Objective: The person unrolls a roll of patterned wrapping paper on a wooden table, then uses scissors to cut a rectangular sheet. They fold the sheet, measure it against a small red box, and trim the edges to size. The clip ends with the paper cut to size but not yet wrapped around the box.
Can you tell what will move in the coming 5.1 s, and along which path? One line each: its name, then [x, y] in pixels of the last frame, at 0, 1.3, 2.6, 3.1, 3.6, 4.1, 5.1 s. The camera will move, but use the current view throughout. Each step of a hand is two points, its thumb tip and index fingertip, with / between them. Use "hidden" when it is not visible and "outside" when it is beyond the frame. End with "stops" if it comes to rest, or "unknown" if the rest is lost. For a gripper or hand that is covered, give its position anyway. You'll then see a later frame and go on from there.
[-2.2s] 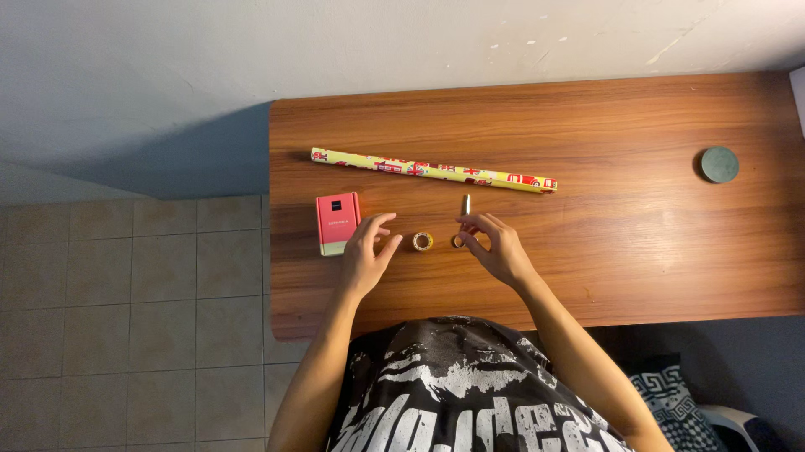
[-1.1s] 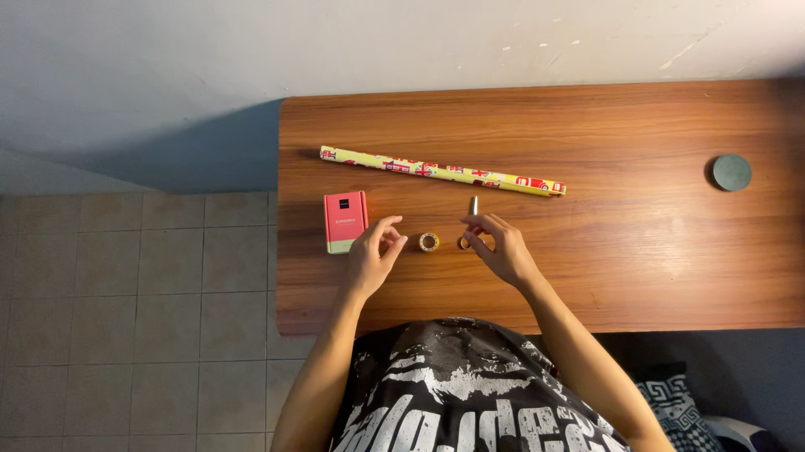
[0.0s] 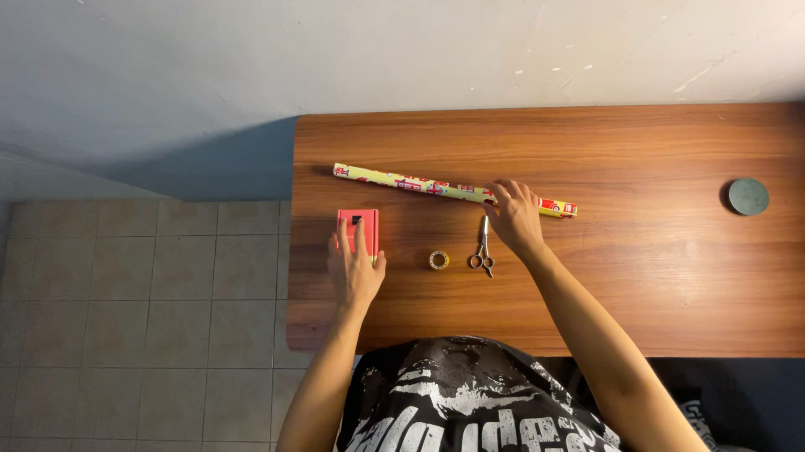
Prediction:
yellow patterned wrapping paper: [455, 191] [354, 160] [406, 170] [407, 162] [451, 151] [443, 196] [471, 187]
small red box: [358, 232] [358, 232] [428, 153] [429, 146] [425, 138] stops
small yellow tape roll: [439, 260] [443, 256] [509, 143] stops
metal scissors: [483, 249] [483, 249] [506, 233] [508, 180] [509, 158] stops
left hand: [381, 253]/[359, 220] [359, 220]/[341, 221] [398, 184]/[399, 160] [395, 168]/[400, 151] [450, 174]/[434, 165] [448, 208]/[434, 193] [427, 196]/[429, 188]
right hand: [485, 207]/[488, 185] [441, 275]/[430, 251] [491, 240]/[511, 212] [489, 204]/[499, 183] [469, 188]/[466, 174] [452, 218]/[450, 203] [502, 201]/[501, 162]

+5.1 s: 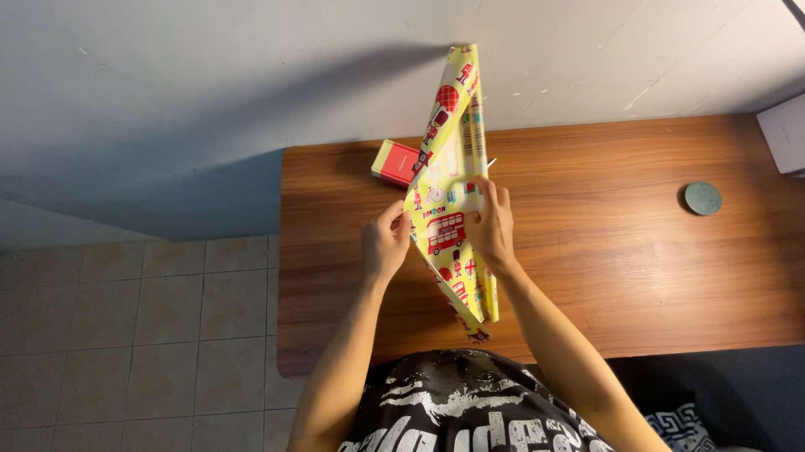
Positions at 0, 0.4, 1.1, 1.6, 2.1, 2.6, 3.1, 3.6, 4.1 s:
yellow patterned wrapping paper: [449, 201] [436, 203] [429, 263] [434, 265] [398, 267] [421, 263] [423, 261] [415, 258] [434, 257]
left hand: [409, 211]/[411, 204] [369, 208]/[371, 199] [359, 255]/[351, 244] [372, 243]/[369, 239] [410, 221]/[414, 217] [428, 234]/[426, 229] [427, 240]/[422, 237] [416, 238]/[413, 235] [442, 237]/[439, 232]
right hand: [479, 212]/[476, 177] [490, 212]/[482, 188] [490, 265]/[490, 249] [501, 268]/[506, 256] [468, 220]/[461, 210] [452, 228]/[452, 228] [458, 235]/[455, 230] [517, 220]/[519, 218] [450, 236]/[450, 230]

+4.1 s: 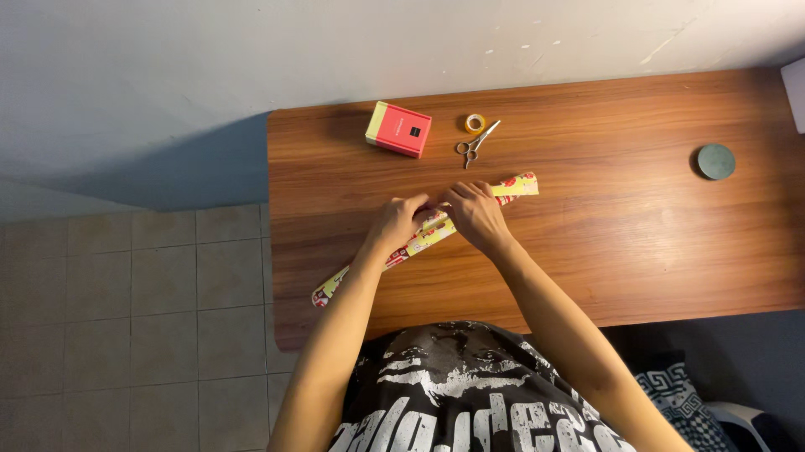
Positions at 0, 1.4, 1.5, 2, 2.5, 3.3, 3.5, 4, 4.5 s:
yellow patterned wrapping paper: [426, 231] [416, 229] [408, 227] [395, 223] [385, 234] [449, 184] [450, 181] [430, 173] [428, 172]
metal scissors: [475, 144] [475, 144] [475, 144] [476, 137] [486, 166] stops
left hand: [433, 210]/[431, 205] [344, 208]/[337, 203] [397, 233]/[392, 229] [437, 260]/[429, 245] [418, 276]/[433, 257] [455, 180]/[450, 158] [449, 181]/[439, 154] [375, 214]/[382, 196] [352, 213]/[359, 192]
right hand: [443, 209]/[442, 203] [458, 220]/[457, 214] [440, 222]/[439, 214] [462, 172]/[460, 159] [505, 227]/[508, 231] [443, 215]/[446, 179] [446, 215]/[433, 189] [473, 176]/[471, 160] [490, 160]/[491, 145]

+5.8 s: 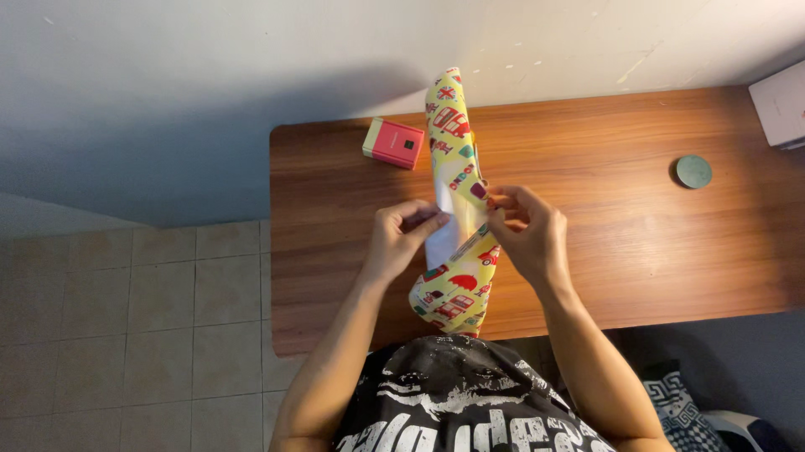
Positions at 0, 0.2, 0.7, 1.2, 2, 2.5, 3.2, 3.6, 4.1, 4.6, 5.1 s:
yellow patterned wrapping paper: [458, 213] [450, 202] [422, 219] [397, 199] [392, 183] [408, 195] [394, 212] [374, 216] [385, 212] [404, 206] [402, 194]
metal scissors: hidden hidden hidden hidden hidden [539, 208] [529, 217] [430, 246] [475, 280] [497, 274] [498, 250]
left hand: [445, 220]/[446, 212] [359, 203]/[360, 202] [263, 213]/[261, 214] [518, 270]/[485, 235] [469, 236]/[465, 216] [511, 243]/[501, 221] [514, 223]/[511, 206] [431, 229]/[449, 225] [397, 321]/[408, 356] [404, 320]/[408, 323] [423, 289]/[420, 287]
right hand: [493, 215]/[493, 192] [556, 194]/[559, 176] [568, 204]/[568, 192] [534, 167]/[533, 157] [479, 177]/[480, 175] [537, 214]/[540, 212] [533, 222]/[539, 216] [439, 279]/[438, 262] [454, 289]/[490, 270] [481, 280]/[504, 272] [482, 257]/[504, 247]

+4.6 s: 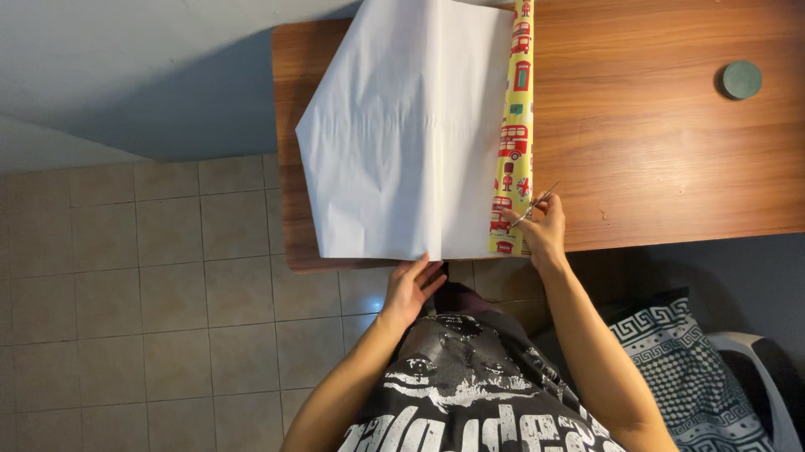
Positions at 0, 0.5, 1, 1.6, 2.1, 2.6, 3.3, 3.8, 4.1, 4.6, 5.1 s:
yellow patterned wrapping paper: [419, 128] [416, 113] [400, 134] [404, 130] [405, 125] stops
metal scissors: [530, 210] [532, 183] [463, 247] [455, 249] [453, 252] [453, 251] [450, 250] [451, 246] [450, 245] [451, 242] [452, 235]
left hand: [423, 256]/[427, 258] [442, 224]/[438, 220] [439, 215]/[440, 214] [440, 219]/[446, 220] [438, 219]/[445, 226] [438, 221]/[445, 229] [436, 221]/[444, 227] [435, 224]/[445, 231] [434, 227]/[449, 235] [436, 228]/[450, 242] [434, 230]/[443, 246]
right hand: [506, 211]/[533, 201] [509, 185]/[535, 172] [454, 258]/[455, 271] [447, 256]/[449, 276] [440, 260]/[442, 270] [441, 259]/[442, 271] [438, 263]/[441, 272] [437, 254]/[440, 266] [439, 253]/[440, 264] [438, 252]/[442, 265] [439, 244]/[443, 256]

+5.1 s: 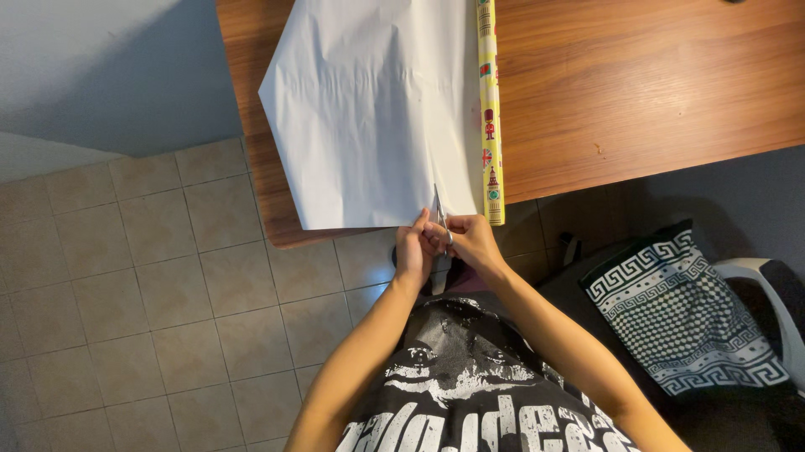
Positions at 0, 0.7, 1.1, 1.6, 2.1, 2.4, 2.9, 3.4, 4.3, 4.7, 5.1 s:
yellow patterned wrapping paper: [382, 94] [387, 93] [381, 101] [383, 107] [383, 112] [384, 115] [383, 117] [385, 118] [382, 127] [382, 129] [381, 134]
metal scissors: [441, 216] [442, 211] [440, 211] [440, 223] [445, 220] [446, 217] [446, 215] [446, 212] [446, 201] stops
left hand: [423, 211]/[433, 227] [419, 215]/[431, 222] [409, 210]/[430, 215] [426, 202]/[422, 163] [413, 228]/[427, 198] [420, 229]/[429, 203] [421, 234]/[429, 207] [422, 236]/[432, 212] [423, 247]/[434, 220] [422, 249]/[432, 220] [422, 256]/[432, 227]
right hand: [429, 226]/[434, 238] [429, 221]/[434, 234] [427, 219]/[437, 235] [427, 231]/[441, 241] [432, 226]/[441, 243] [434, 219]/[442, 239] [432, 224]/[446, 242] [431, 217]/[443, 235] [430, 206]/[436, 222] stops

